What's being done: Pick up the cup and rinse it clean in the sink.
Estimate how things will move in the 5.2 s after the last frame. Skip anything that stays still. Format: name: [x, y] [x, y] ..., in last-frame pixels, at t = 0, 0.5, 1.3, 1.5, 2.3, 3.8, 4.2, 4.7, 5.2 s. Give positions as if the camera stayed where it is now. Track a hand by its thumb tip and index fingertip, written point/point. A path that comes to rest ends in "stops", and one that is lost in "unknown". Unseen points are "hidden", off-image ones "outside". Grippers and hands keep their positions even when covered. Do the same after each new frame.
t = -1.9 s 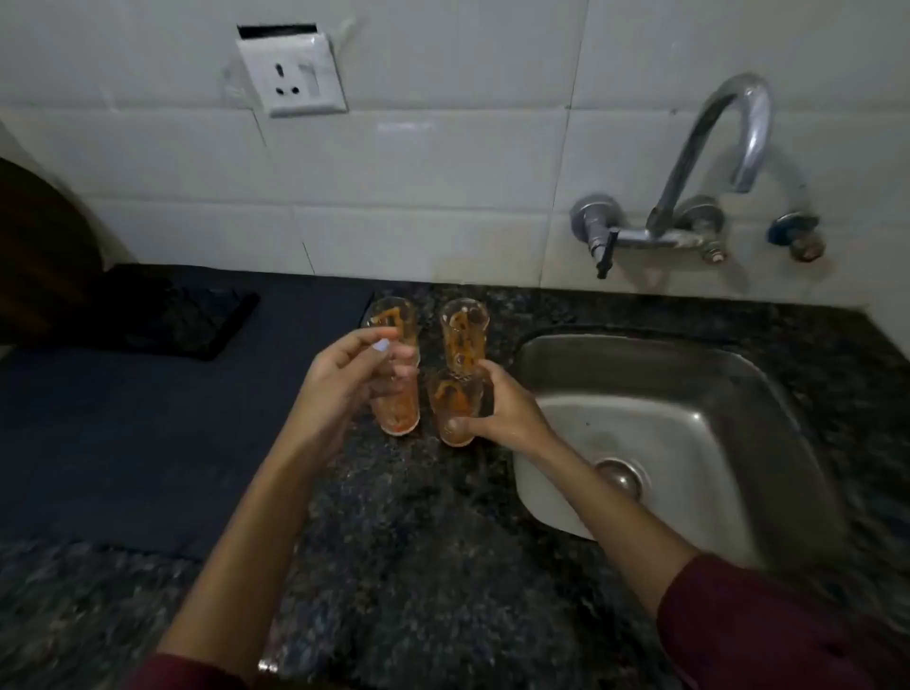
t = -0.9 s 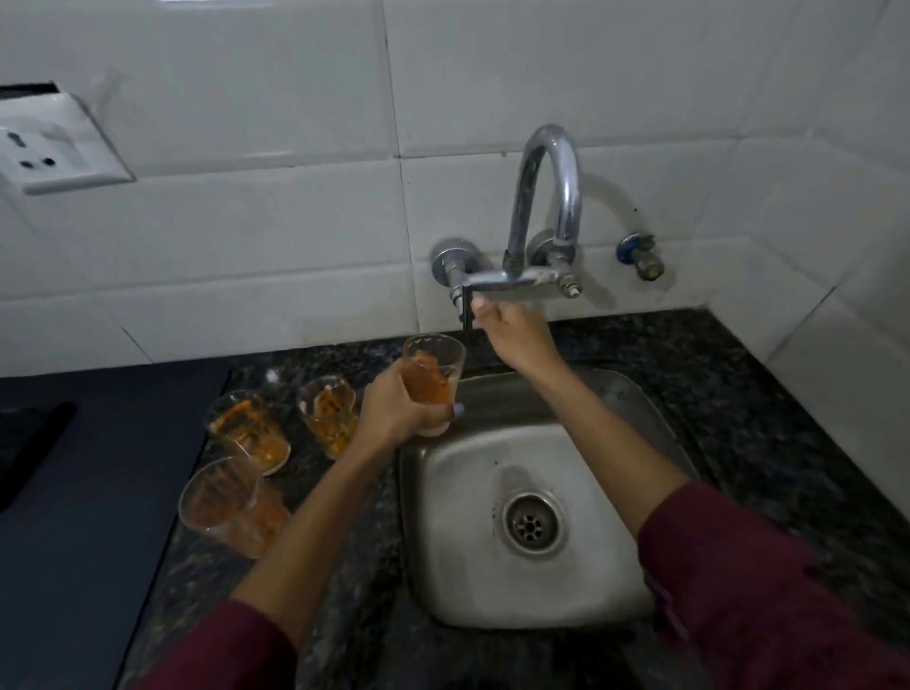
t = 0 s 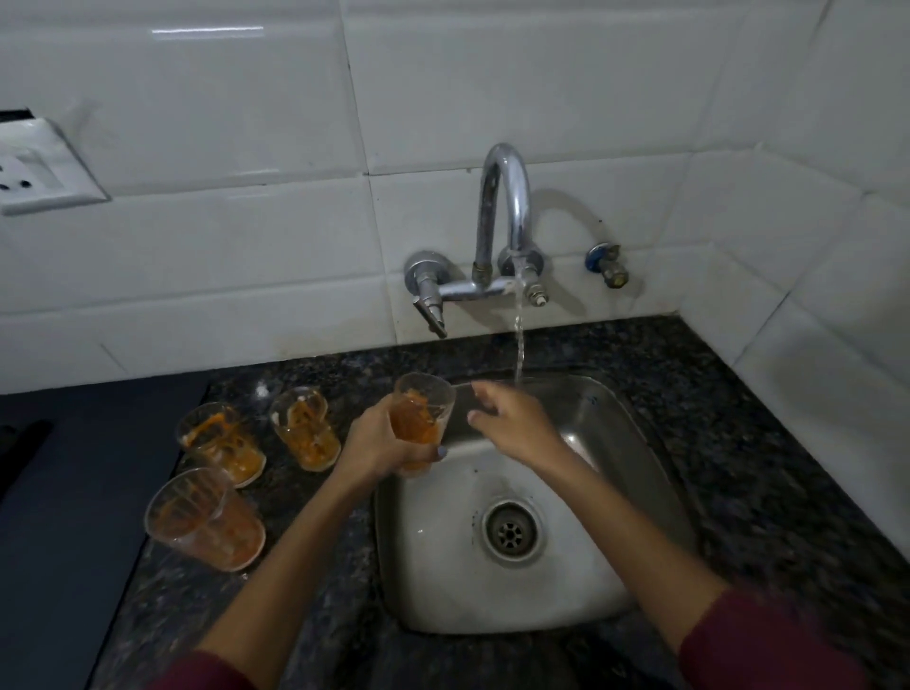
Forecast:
small clear glass: [419, 420] [483, 401] [487, 400] [490, 393] [483, 400] [480, 456] [490, 474] [498, 459] [507, 427]
left hand: [447, 451]/[420, 407] [504, 426]/[478, 373] [469, 370]/[476, 385] [469, 360]/[476, 375] [465, 383]/[476, 399] [475, 404]/[497, 430] [481, 424]/[529, 461] [518, 461]/[526, 456] [536, 451]/[509, 408]
right hand: [467, 413]/[471, 381] [493, 393]/[489, 401] [514, 415]/[495, 407] [488, 434]/[467, 428] [501, 423]/[475, 413] [499, 458]/[493, 447] [499, 444]/[497, 438] [508, 440]/[505, 420] [508, 405]/[501, 396]

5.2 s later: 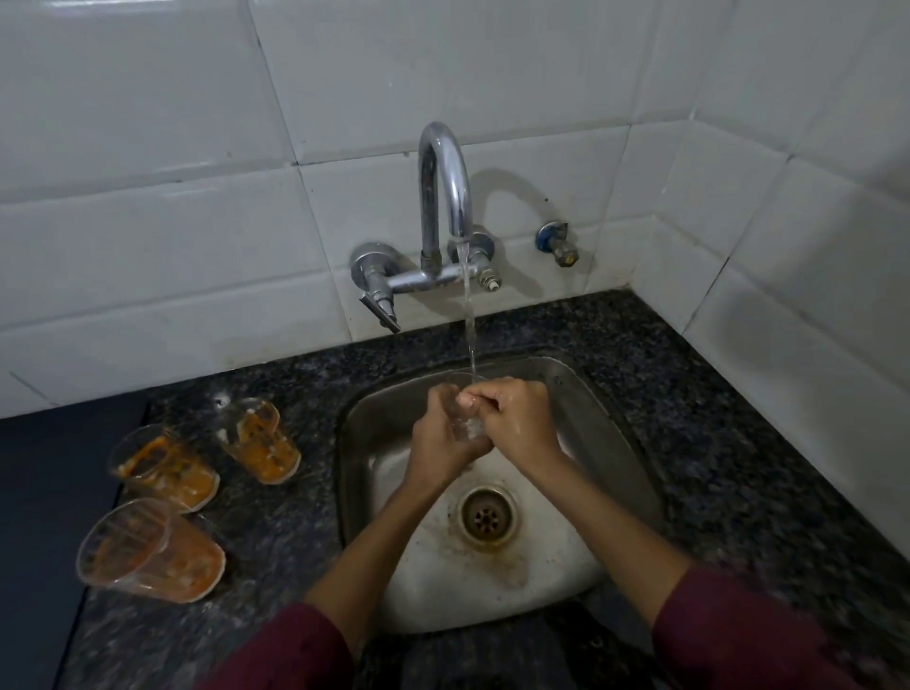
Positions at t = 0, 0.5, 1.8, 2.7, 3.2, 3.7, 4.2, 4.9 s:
small clear glass: [468, 418] [467, 410] [466, 408] [467, 460] [467, 427] [476, 423] [475, 443] [492, 429]
left hand: [499, 439]/[469, 398] [498, 425]/[469, 389] [491, 404]/[460, 377] [469, 418]/[493, 453] [448, 376]/[469, 388] [465, 374]/[470, 394] [499, 431]/[479, 387] [496, 420]/[474, 381]
right hand: [466, 395]/[459, 387] [470, 387]/[461, 381] [469, 392]/[461, 392] [483, 421]/[478, 414] [463, 458]/[463, 375] [462, 463]/[477, 367] [465, 479]/[456, 427] [496, 441]/[486, 422]

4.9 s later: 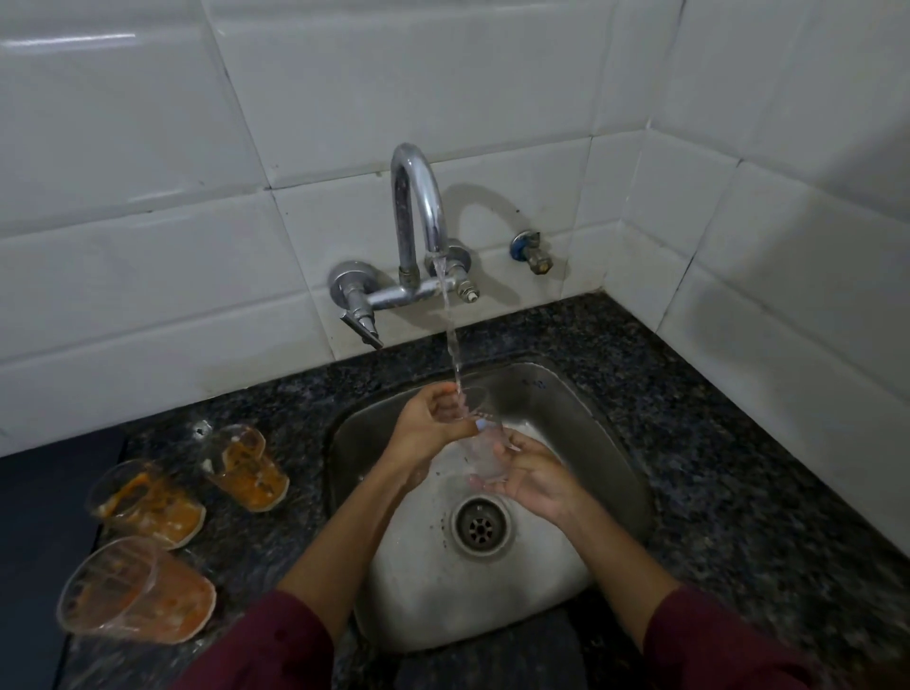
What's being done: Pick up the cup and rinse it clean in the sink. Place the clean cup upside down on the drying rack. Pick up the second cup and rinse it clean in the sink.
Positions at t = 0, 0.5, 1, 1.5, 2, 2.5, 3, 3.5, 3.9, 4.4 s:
small clear glass: [481, 438] [514, 394] [518, 443] [204, 396] outside outside outside outside outside hidden
tall ribbed glass: [136, 592] [136, 592] [136, 592] [136, 592] [136, 592] [136, 592] [136, 592] [145, 589] [217, 548] [339, 454]
left hand: [484, 429]/[459, 392] [384, 326]/[355, 327] [386, 362]/[354, 337] [127, 412]/[110, 385] outside outside outside [167, 631]/[137, 552] [249, 574]/[207, 522] [369, 474]/[330, 426]
right hand: [486, 450]/[474, 431] [500, 409]/[535, 349] [498, 460]/[517, 396] [165, 435]/[169, 339] outside outside outside [199, 499]/[188, 484] [359, 418]/[358, 395] [366, 327]/[355, 297]

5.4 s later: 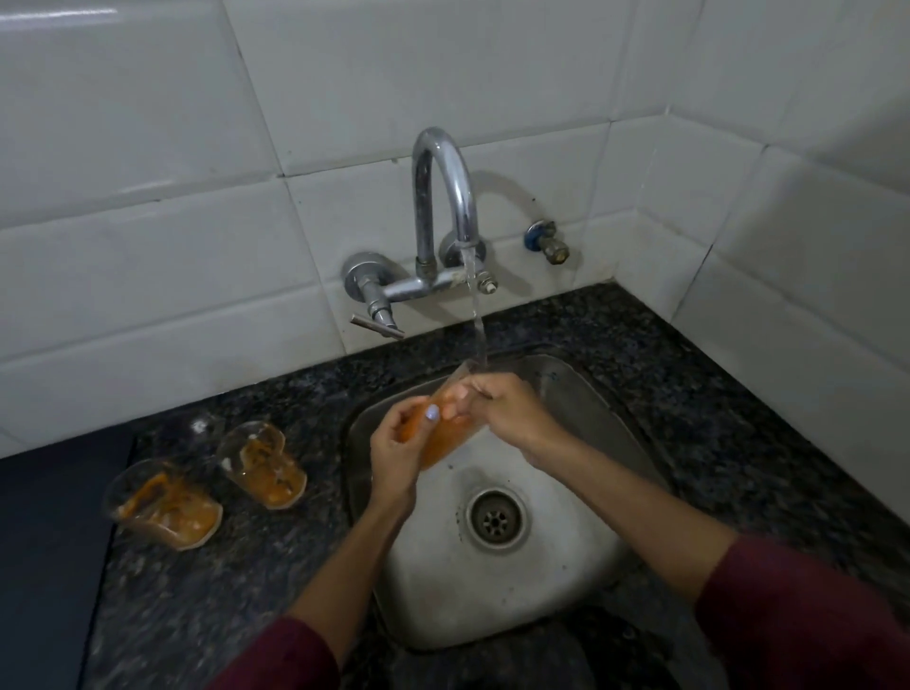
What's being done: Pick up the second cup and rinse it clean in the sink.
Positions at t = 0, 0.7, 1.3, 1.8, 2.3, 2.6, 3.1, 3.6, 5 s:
tall ribbed glass: [444, 420] [442, 405] [437, 408] [433, 397] [437, 394] [458, 423] [458, 449] [459, 433] [470, 392]
left hand: [436, 410]/[433, 401] [416, 381]/[435, 387] [421, 384]/[435, 393] [411, 381]/[439, 389] [417, 388]/[441, 395] [451, 375]/[480, 405] [452, 407]/[508, 439] [487, 426]/[484, 413] [502, 377]/[474, 350]
right hand: [452, 397]/[440, 403] [470, 425]/[460, 432] [449, 448]/[428, 438] [461, 422]/[430, 426] [470, 399]/[453, 391] [467, 409]/[466, 397] [463, 405]/[460, 404] [473, 378]/[463, 393] [471, 339]/[463, 350]

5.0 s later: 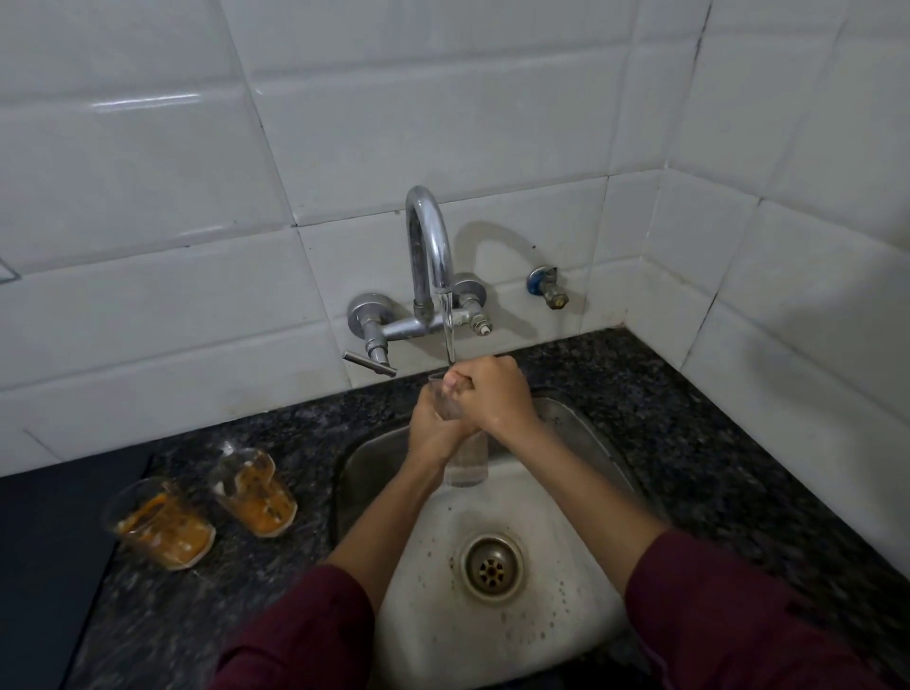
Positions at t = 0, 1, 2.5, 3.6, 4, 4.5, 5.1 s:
tall ribbed glass: [461, 431] [456, 488] [451, 412] [495, 438] [526, 451] [488, 476] [382, 467]
left hand: [487, 418]/[463, 390] [482, 453]/[478, 449] [420, 389]/[453, 391] [403, 366]/[355, 359] [385, 369]/[362, 340] [514, 531]/[481, 451] [372, 517]/[354, 457]
right hand: [454, 379]/[447, 389] [470, 426]/[459, 423] [447, 460]/[452, 372] [500, 476]/[512, 428] [513, 467]/[527, 398] [468, 490]/[468, 404] [343, 488]/[375, 436]

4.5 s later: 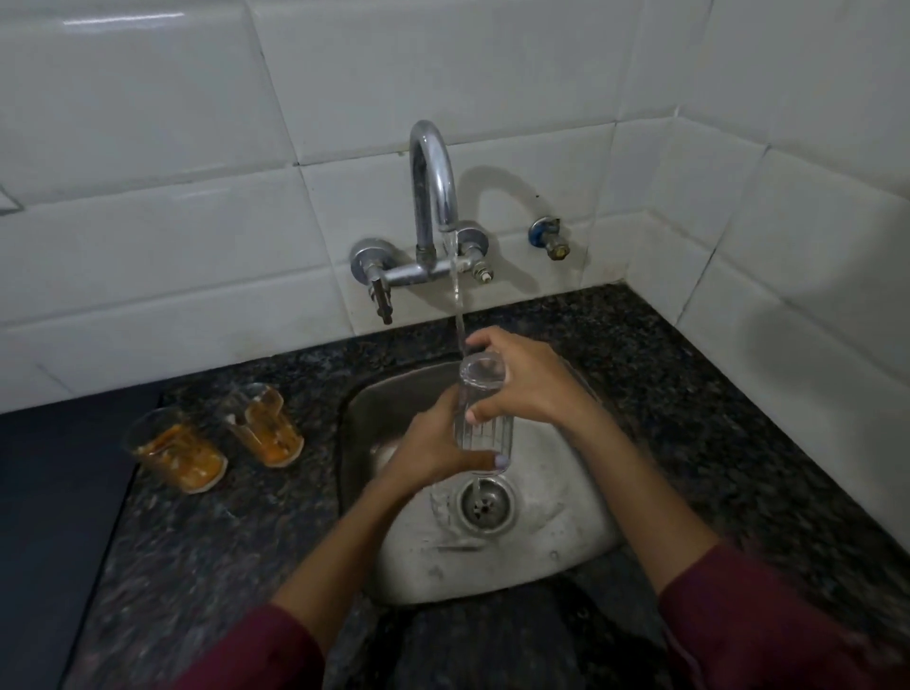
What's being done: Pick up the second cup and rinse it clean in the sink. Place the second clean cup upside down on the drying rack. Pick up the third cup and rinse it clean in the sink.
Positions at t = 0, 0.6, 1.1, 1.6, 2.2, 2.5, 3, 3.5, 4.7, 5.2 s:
tall ribbed glass: [485, 411] [384, 402] outside outside outside outside outside outside hidden hidden
faceted clear glass: hidden hidden hidden hidden hidden [130, 438] [159, 451] [127, 412] [440, 392] [428, 377]
left hand: [508, 459]/[479, 390] [376, 446]/[358, 393] outside outside outside outside [203, 465]/[159, 431] [172, 419]/[115, 392] [467, 410]/[446, 365] [414, 352]/[431, 359]
right hand: [466, 420]/[468, 343] [348, 418]/[378, 373] outside outside outside outside [238, 393]/[218, 368] [368, 322]/[392, 287] [448, 377]/[447, 385] [421, 374]/[418, 379]

